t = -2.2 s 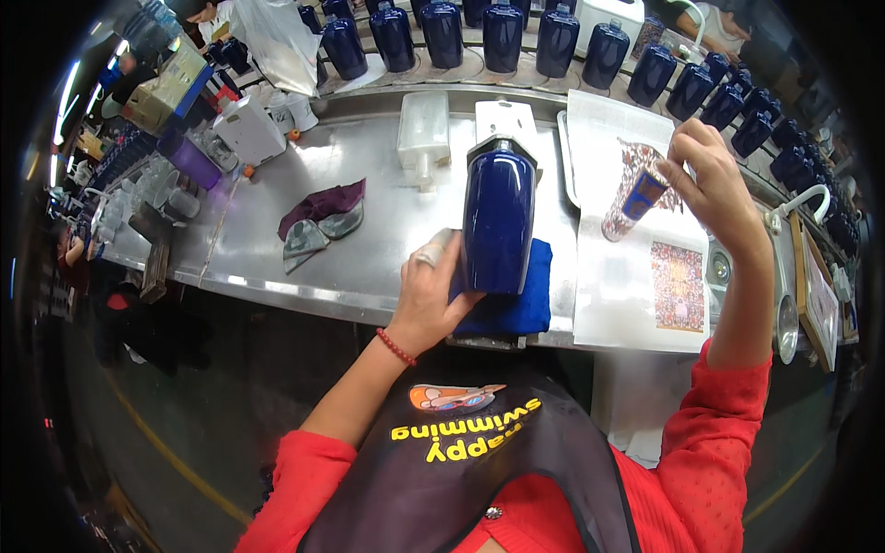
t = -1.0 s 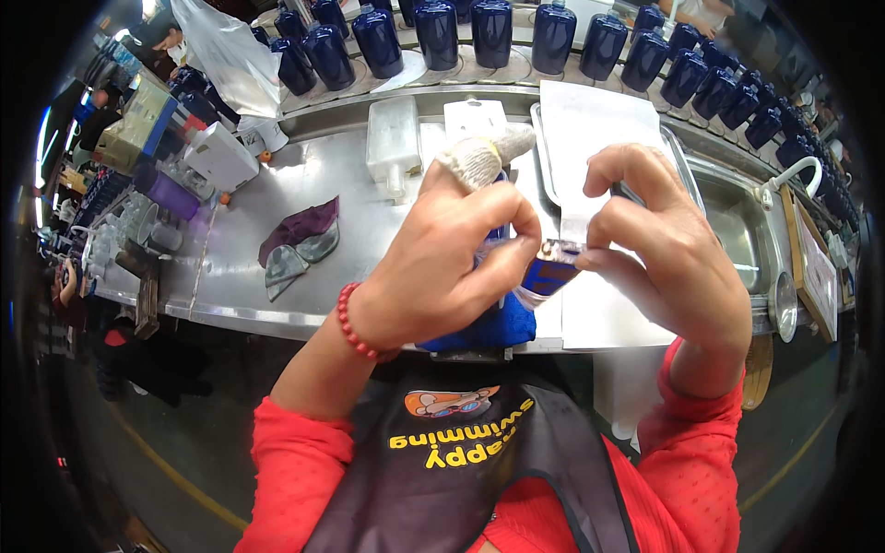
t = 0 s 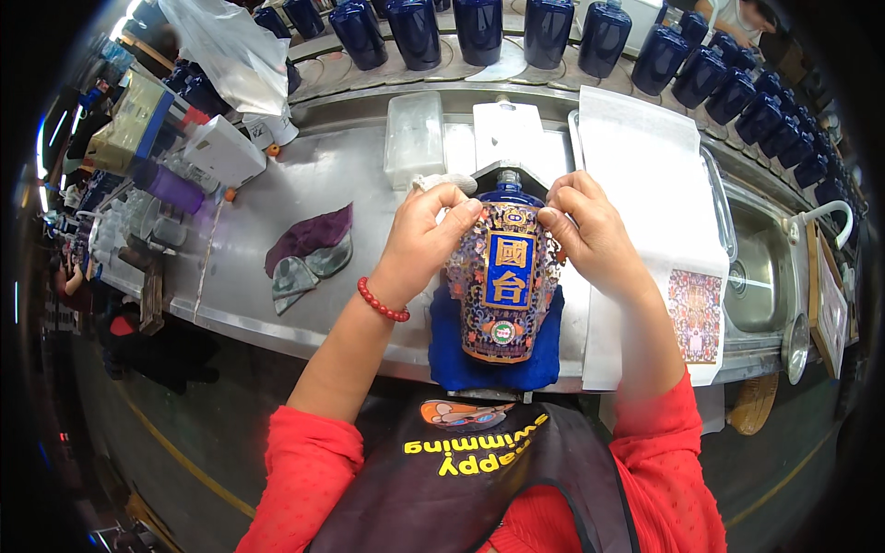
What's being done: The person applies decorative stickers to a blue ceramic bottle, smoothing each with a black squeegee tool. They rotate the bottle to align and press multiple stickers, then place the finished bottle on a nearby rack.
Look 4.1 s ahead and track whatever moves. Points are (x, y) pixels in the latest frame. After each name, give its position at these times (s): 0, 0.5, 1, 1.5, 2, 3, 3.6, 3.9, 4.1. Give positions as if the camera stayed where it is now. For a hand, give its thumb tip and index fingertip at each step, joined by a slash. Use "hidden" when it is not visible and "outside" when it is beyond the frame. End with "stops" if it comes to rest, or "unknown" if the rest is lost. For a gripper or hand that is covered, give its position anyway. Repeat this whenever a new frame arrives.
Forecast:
left hand: (475, 208)/(469, 224) (492, 281)/(481, 211) (505, 372)/(458, 267) (475, 333)/(451, 243) (497, 304)/(478, 218) (490, 342)/(480, 217) (488, 315)/(463, 206) stops
right hand: (542, 214)/(553, 218) (529, 287)/(545, 225) (532, 308)/(551, 230) (516, 306)/(536, 229) (526, 303)/(544, 227) (522, 346)/(545, 231) (546, 263)/(554, 219) (546, 245)/(542, 227) (547, 241)/(549, 236)

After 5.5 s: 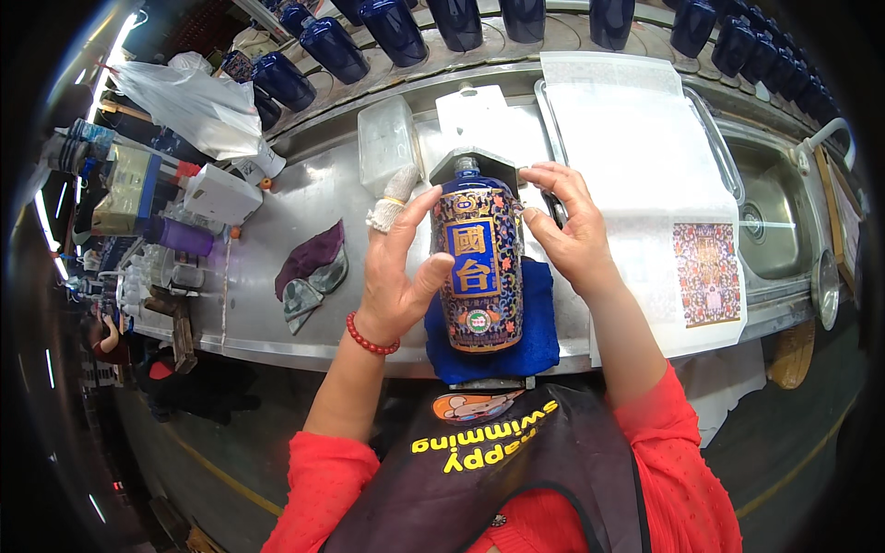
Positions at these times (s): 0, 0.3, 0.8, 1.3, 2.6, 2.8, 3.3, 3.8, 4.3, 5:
black squeegee: (555, 209) (550, 220) (558, 231) (558, 225) (565, 259) (565, 257) (564, 256) hidden hidden hidden
left hand: (458, 263)/(435, 193) (475, 225)/(472, 183) (499, 209)/(500, 198) (509, 209)/(521, 199) (470, 239)/(488, 225) (470, 239)/(489, 225) (469, 240)/(488, 229) (451, 239)/(471, 231) (432, 237)/(444, 224) (455, 248)/(445, 201)
right hand: (525, 214)/(519, 194) (517, 218)/(520, 209) (522, 222)/(527, 214) (522, 223)/(526, 200) (530, 255)/(520, 225) (533, 254)/(523, 218) (532, 253)/(521, 219) (517, 256)/(513, 226) (503, 236)/(505, 229) (553, 164)/(555, 164)

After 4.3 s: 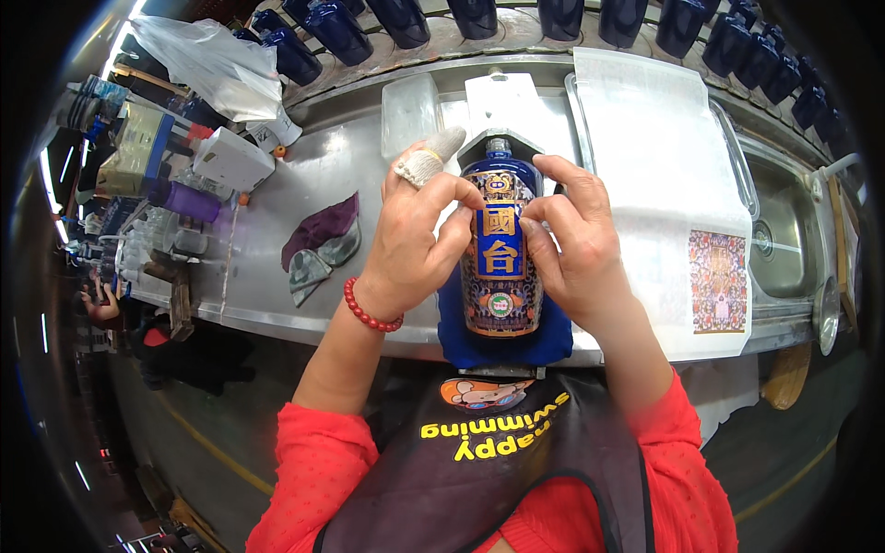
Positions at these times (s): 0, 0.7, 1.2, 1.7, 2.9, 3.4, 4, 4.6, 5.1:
ornate floral sticker with gold characters: (501, 253) (502, 253) (503, 254) (504, 253) (505, 247) (506, 248) (510, 245) (518, 243) (522, 246)
left hand: (459, 215)/(473, 203) (483, 228)/(475, 180) (493, 243)/(472, 178) (481, 249)/(461, 181) (492, 299)/(473, 186) (492, 317)/(477, 188) (492, 319)/(478, 190) (492, 329)/(475, 201) (498, 298)/(474, 192)
right hand: (531, 221)/(534, 214) (585, 156)/(586, 156) (531, 240)/(541, 189) (536, 238)/(553, 182) (528, 301)/(543, 185) (532, 331)/(543, 183) (536, 327)/(543, 186) (543, 334)/(558, 178) (549, 333)/(561, 189)

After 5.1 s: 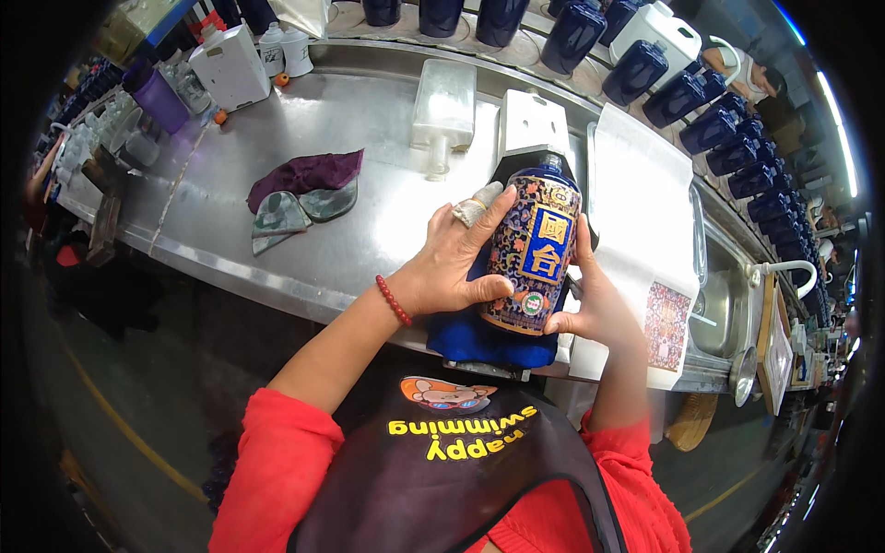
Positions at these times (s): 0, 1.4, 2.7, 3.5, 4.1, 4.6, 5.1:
ornate floral sticker with gold characters: (538, 256) (531, 253) (521, 255) (524, 253) (518, 250) stops
black squeegee: hidden hidden hidden hidden (601, 275) (588, 286) (587, 290)
left hand: (511, 298)/(509, 192) (486, 314)/(514, 185) (500, 306)/(478, 199) (509, 316)/(477, 204) (504, 336)/(497, 228) (503, 329)/(550, 266) (497, 317)/(535, 294)
right hand: (542, 340)/(575, 216) (535, 340)/(572, 210) (572, 264)/(575, 211) (555, 265)/(570, 255) (607, 255)/(599, 253) (597, 263)/(589, 261) (597, 269)/(588, 264)

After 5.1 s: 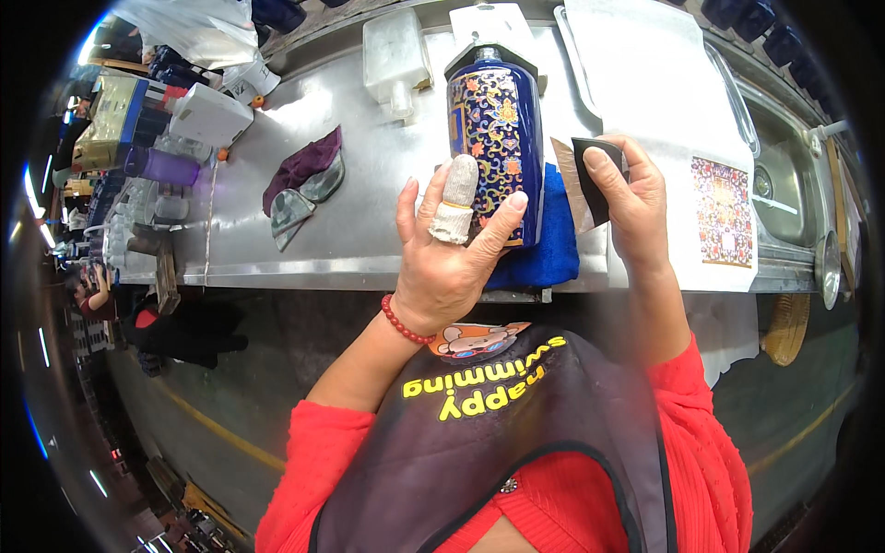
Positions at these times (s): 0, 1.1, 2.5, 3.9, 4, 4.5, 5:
ornate floral sticker with gold characters: (487, 155) (490, 153) (495, 160) (503, 159) stops
black squeegee: (590, 181) (568, 180) (545, 209) (528, 123) (532, 58) (555, 172) (598, 205)
left hand: (498, 238)/(523, 201) (529, 237)/(502, 118) (509, 252)/(465, 163) (500, 218)/(463, 128) (487, 215)/(460, 129) (459, 227)/(454, 155) (501, 238)/(448, 147)
right hand: (591, 152)/(583, 150) (569, 154)/(568, 157) (545, 208)/(527, 180) (533, 142)/(528, 117) (532, 91)/(524, 69) (538, 216)/(515, 182) (611, 179)/(599, 172)

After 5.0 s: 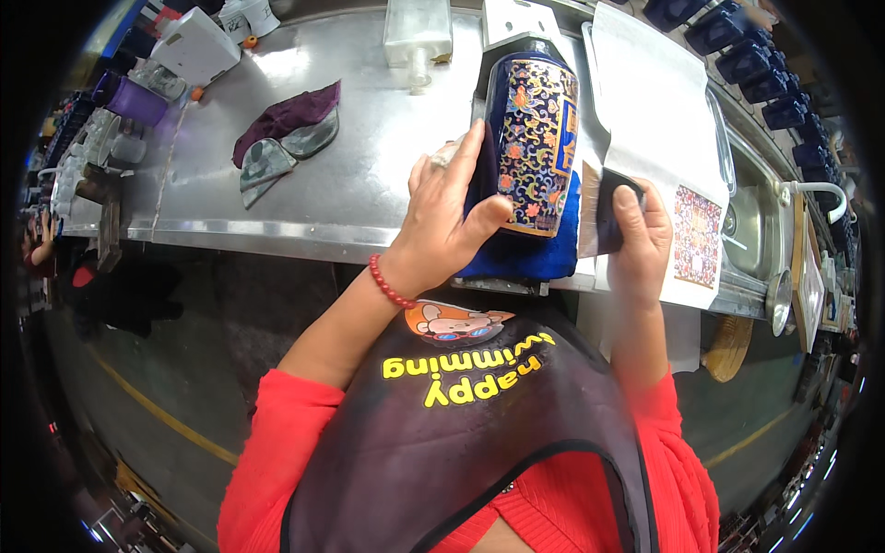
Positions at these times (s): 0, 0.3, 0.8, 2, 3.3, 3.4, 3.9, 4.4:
blue ceramic bottle: (531, 142) (530, 143) (526, 140) (512, 140) (525, 142) (524, 144) (531, 138) (533, 138)
ornate floral sticker with gold characters: (536, 148) (534, 148) (529, 148) (511, 148) (525, 152) (523, 153) (533, 147) (534, 148)
black squeegee: (607, 212) (597, 214) (544, 236) (531, 262) (578, 170) (564, 160) (577, 148) (587, 142)
left hand: (521, 226)/(473, 125) (530, 221)/(470, 122) (521, 244)/(478, 131) (502, 244)/(460, 139) (519, 257)/(498, 134) (522, 260)/(493, 131) (537, 191)/(512, 85) (541, 154)/(505, 62)
right hand: (625, 191)/(612, 183) (608, 195)/(598, 186) (557, 257)/(557, 231) (550, 273)/(541, 264) (585, 151)/(582, 125) (576, 141)/(575, 105) (585, 137)/(581, 104) (593, 131)/(590, 98)

